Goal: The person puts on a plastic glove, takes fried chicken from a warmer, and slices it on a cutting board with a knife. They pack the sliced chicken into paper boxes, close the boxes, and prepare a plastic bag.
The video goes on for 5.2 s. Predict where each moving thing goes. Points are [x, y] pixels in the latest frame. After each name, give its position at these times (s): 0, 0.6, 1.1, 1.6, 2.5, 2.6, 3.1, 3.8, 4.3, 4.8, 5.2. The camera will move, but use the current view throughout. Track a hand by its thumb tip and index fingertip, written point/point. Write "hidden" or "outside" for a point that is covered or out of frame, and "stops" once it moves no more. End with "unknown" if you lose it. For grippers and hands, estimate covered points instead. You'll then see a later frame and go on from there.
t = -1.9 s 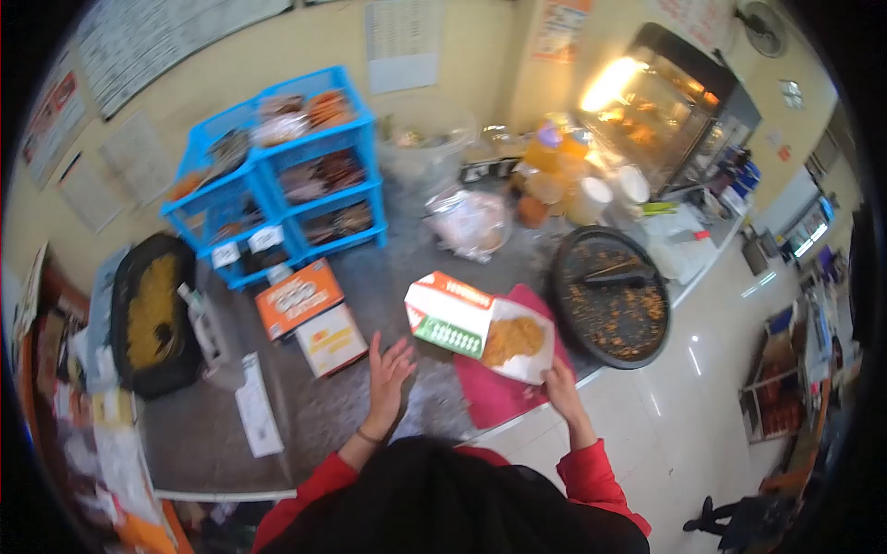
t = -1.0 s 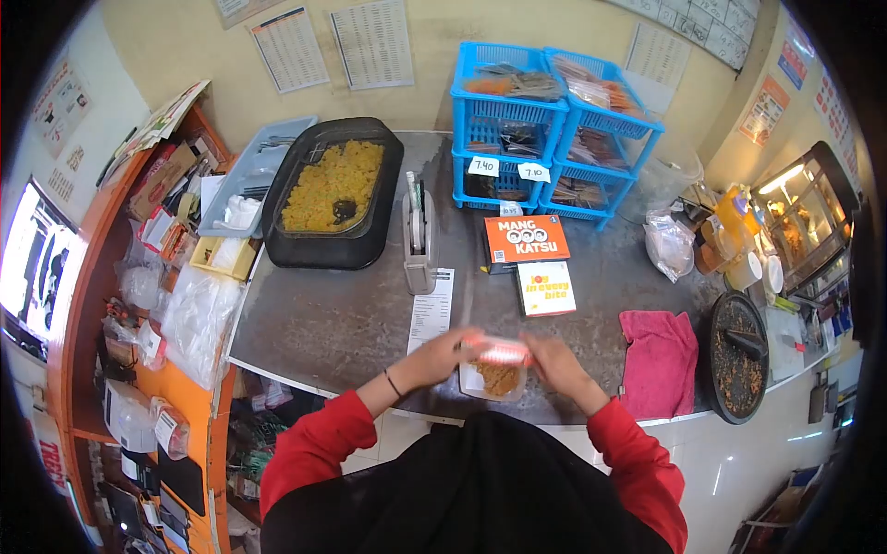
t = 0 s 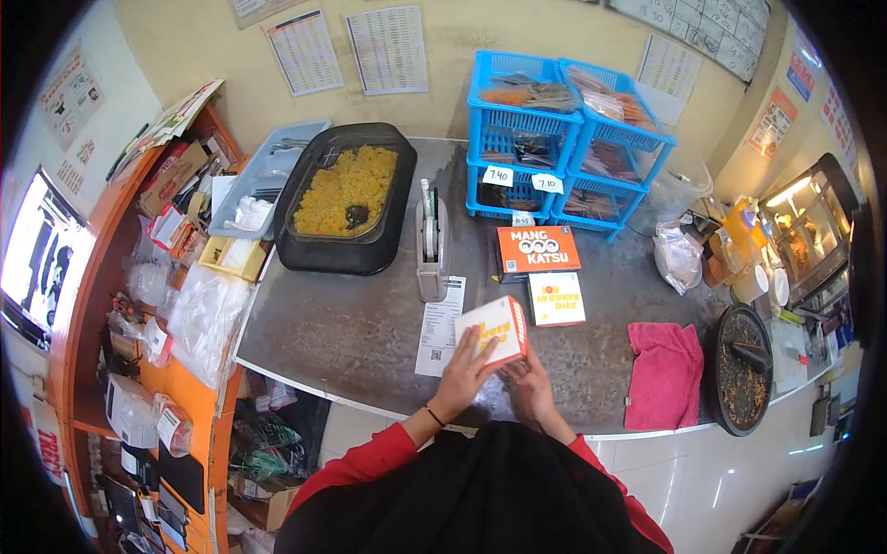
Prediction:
white and orange paper chicken box: [492, 332] [364, 340] [339, 348] [372, 320] [547, 319] [566, 309] [563, 299] [563, 299] hidden hidden hidden
clear plastic bag: hidden hidden hidden hidden hidden hidden hidden hidden [189, 329] [190, 336] [143, 384]
left hand: [498, 370]/[497, 341] [363, 347]/[360, 339] [337, 355]/[333, 347] [359, 327]/[372, 317] [541, 322]/[547, 325] [546, 312]/[544, 312] [477, 378]/[462, 355] [421, 383]/[412, 362] [208, 417]/[202, 410] [181, 486]/[175, 492] [176, 501]/[175, 509]
right hand: [518, 368]/[519, 340] [436, 268]/[437, 277] [428, 287]/[429, 294] [398, 346]/[401, 350] [549, 354]/[568, 316] [565, 340]/[583, 310] [480, 325]/[479, 321] [444, 346]/[446, 321] [205, 329]/[203, 325] [201, 316]/[202, 315] [142, 352]/[147, 351]

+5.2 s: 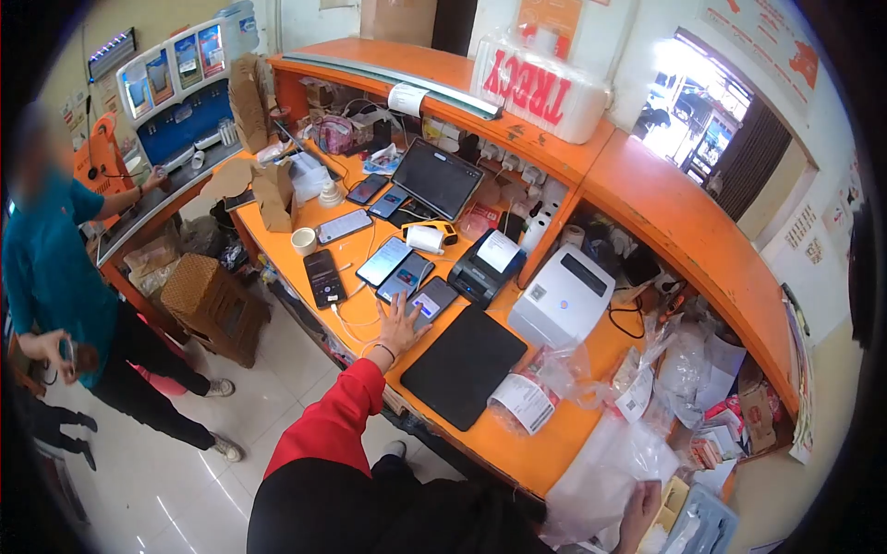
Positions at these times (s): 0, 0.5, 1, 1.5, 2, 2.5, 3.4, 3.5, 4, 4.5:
clear plastic bag: [607, 478] [449, 312] [444, 333] [420, 312] [407, 333] [405, 335] [449, 346] [467, 357] [571, 535] outside
short printed order slip: [498, 251] [498, 251] [496, 243] [447, 174] [450, 118] [446, 111] [452, 113] [452, 113] hidden hidden
left hand: [430, 326]/[418, 304] [409, 338]/[433, 338] [402, 364]/[404, 356] [378, 344]/[403, 339] [388, 367]/[415, 364] [381, 383]/[407, 385] [443, 386]/[455, 373] [467, 399]/[481, 390] [586, 508]/[572, 528] outside
right hand: [640, 486]/[636, 486] [463, 265]/[468, 267] [502, 246]/[504, 237] [462, 166]/[465, 154] [463, 116]/[462, 106] [437, 124]/[457, 105] [456, 384]/[464, 374] [480, 395]/[491, 385] [556, 521]/[555, 530] outside

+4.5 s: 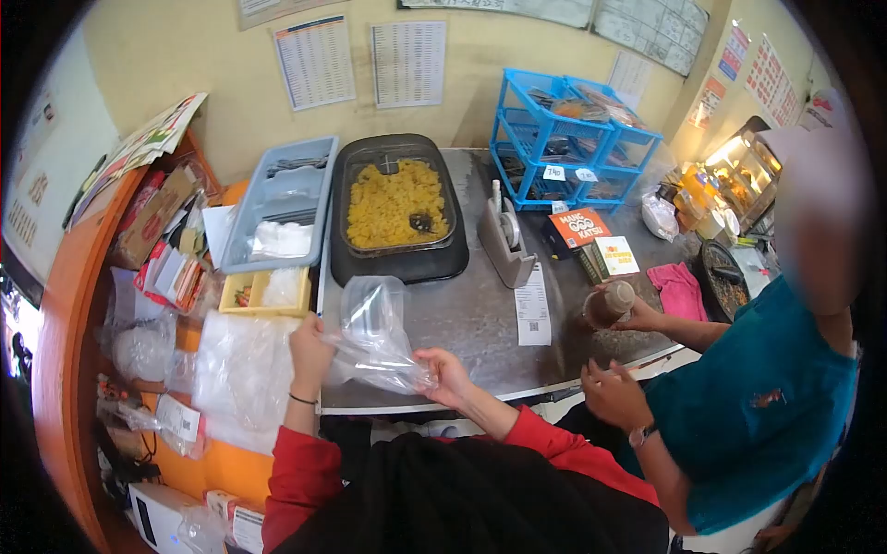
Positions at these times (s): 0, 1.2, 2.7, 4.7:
clear plastic bag: [374, 339] [427, 303] [349, 334] [323, 309]
left hand: [331, 330]/[313, 334] [363, 280]/[351, 289] [330, 348]/[321, 339] [324, 320]/[316, 314]
right hand: [417, 365]/[419, 365] [478, 323]/[482, 329] [289, 256]/[286, 248] [278, 198]/[276, 196]

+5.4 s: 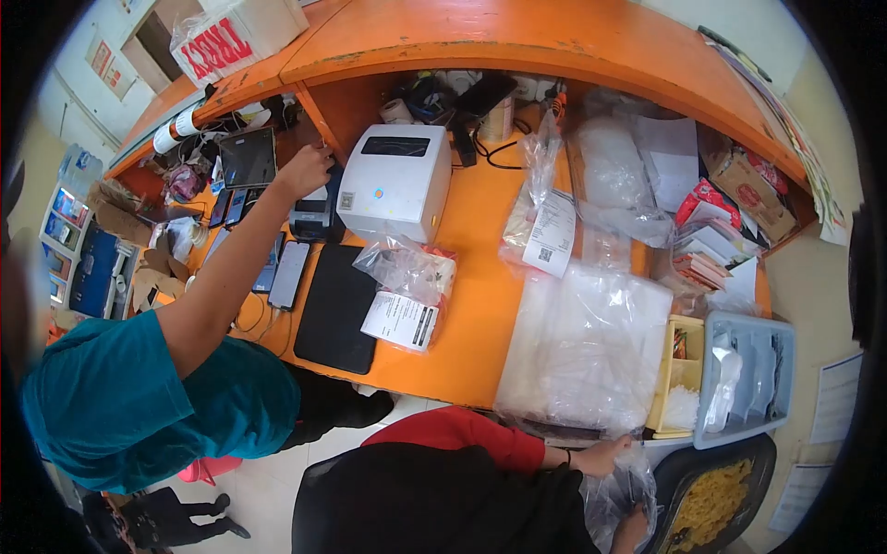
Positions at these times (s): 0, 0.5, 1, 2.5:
clear plastic bag: [618, 499] [609, 508] [615, 509] outside
black plastic cutlery: [683, 462] [616, 500] hidden hidden
left hand: [611, 465]/[628, 443] [621, 468]/[620, 456] [599, 489]/[629, 454] outside
right hand: [621, 515]/[630, 512] [614, 521]/[623, 518] [593, 515]/[614, 511] outside

